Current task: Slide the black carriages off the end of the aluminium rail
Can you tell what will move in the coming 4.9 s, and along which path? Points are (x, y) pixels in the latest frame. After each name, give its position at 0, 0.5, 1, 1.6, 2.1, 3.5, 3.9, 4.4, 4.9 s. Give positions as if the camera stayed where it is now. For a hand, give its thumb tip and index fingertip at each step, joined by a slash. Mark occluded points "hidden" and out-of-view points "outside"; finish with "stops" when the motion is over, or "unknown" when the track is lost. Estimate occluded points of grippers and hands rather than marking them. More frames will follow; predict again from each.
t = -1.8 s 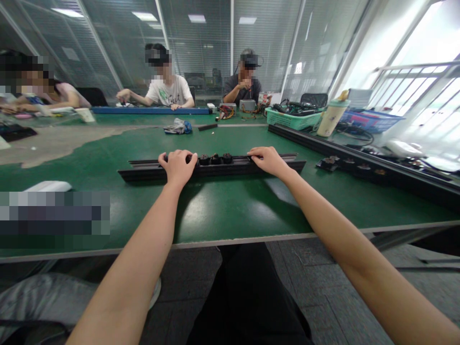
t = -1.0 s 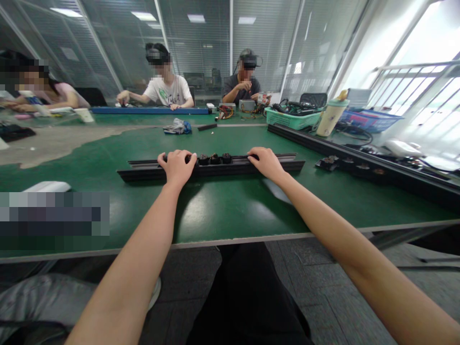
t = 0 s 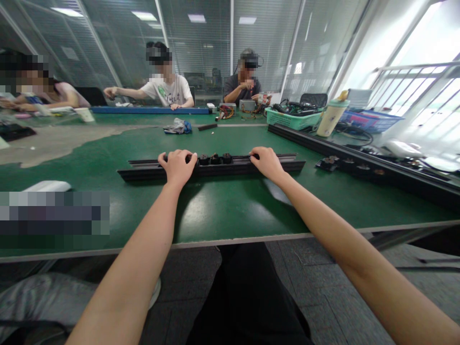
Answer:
black carriage with wheels: (257, 156) (256, 156) (256, 156) (257, 156) (258, 156) (262, 157) (263, 157) (265, 156) (267, 155)
right hand: (253, 157)/(247, 159) (254, 157)/(248, 159) (253, 158)/(248, 159) (255, 157)/(249, 158) (257, 157)/(251, 158) (257, 157)/(253, 158) (258, 157)/(252, 158) (261, 157)/(255, 157) (264, 157)/(258, 157)

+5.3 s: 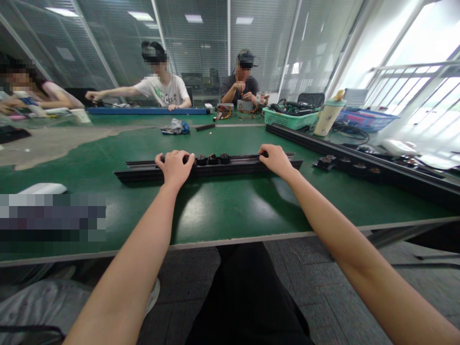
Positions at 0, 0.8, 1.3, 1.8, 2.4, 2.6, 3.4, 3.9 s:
black carriage with wheels: (265, 154) (265, 154) (266, 154) (269, 154) (270, 154) (270, 154) (274, 153) (275, 152)
right hand: (263, 157)/(257, 157) (262, 157)/(257, 157) (264, 157)/(259, 156) (266, 157)/(261, 156) (267, 157)/(262, 156) (268, 157)/(263, 156) (271, 157)/(266, 155) (272, 156)/(268, 156)

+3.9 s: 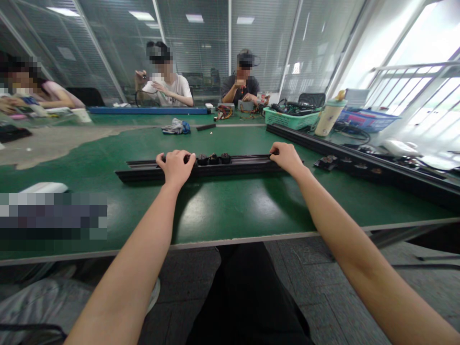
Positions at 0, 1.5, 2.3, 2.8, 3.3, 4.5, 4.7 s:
right hand: (273, 156)/(269, 156) (275, 156)/(271, 155) (277, 156)/(273, 155) (278, 155)/(273, 155) (278, 155)/(274, 154) (282, 155)/(277, 154) (283, 155)/(278, 154)

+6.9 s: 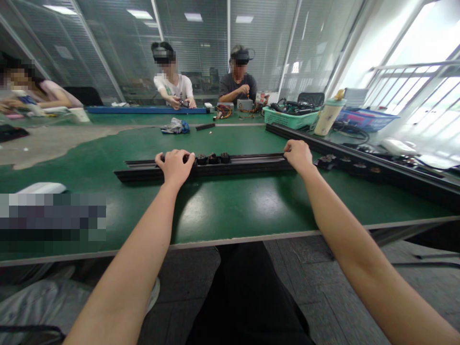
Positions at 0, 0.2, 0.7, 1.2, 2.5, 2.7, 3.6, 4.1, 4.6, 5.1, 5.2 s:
black carriage with wheels: (289, 150) (289, 150) (289, 150) (291, 150) (293, 150) (293, 150) (296, 150) stops
right hand: (288, 154)/(283, 153) (288, 154)/(283, 152) (288, 154)/(284, 153) (290, 154)/(285, 153) (292, 154)/(287, 152) (293, 154)/(288, 152) (295, 153)/(290, 151) stops

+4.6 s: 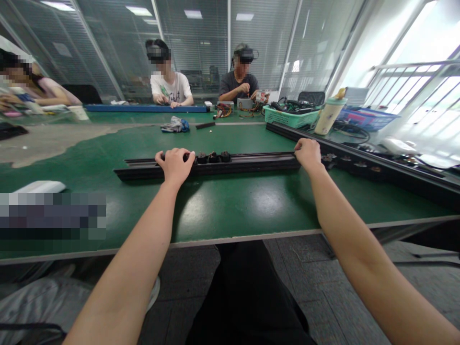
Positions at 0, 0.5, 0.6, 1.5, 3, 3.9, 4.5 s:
black carriage with wheels: (298, 149) (298, 148) (299, 148) (301, 149) hidden (315, 163) (315, 163)
right hand: (298, 152)/(292, 150) (299, 152)/(293, 150) (299, 152)/(293, 150) (303, 152)/(296, 151) (313, 154)/(311, 155) (236, 166)/(229, 161) (221, 157)/(219, 155)

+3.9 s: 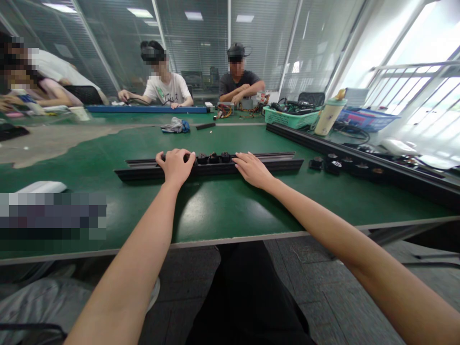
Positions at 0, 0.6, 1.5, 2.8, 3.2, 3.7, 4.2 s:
right hand: (236, 166)/(229, 162) (221, 158)/(220, 156) (226, 157)/(224, 159) (230, 158)/(223, 155) (232, 161)/(224, 152) (230, 158)/(226, 158) (231, 156)/(226, 158)

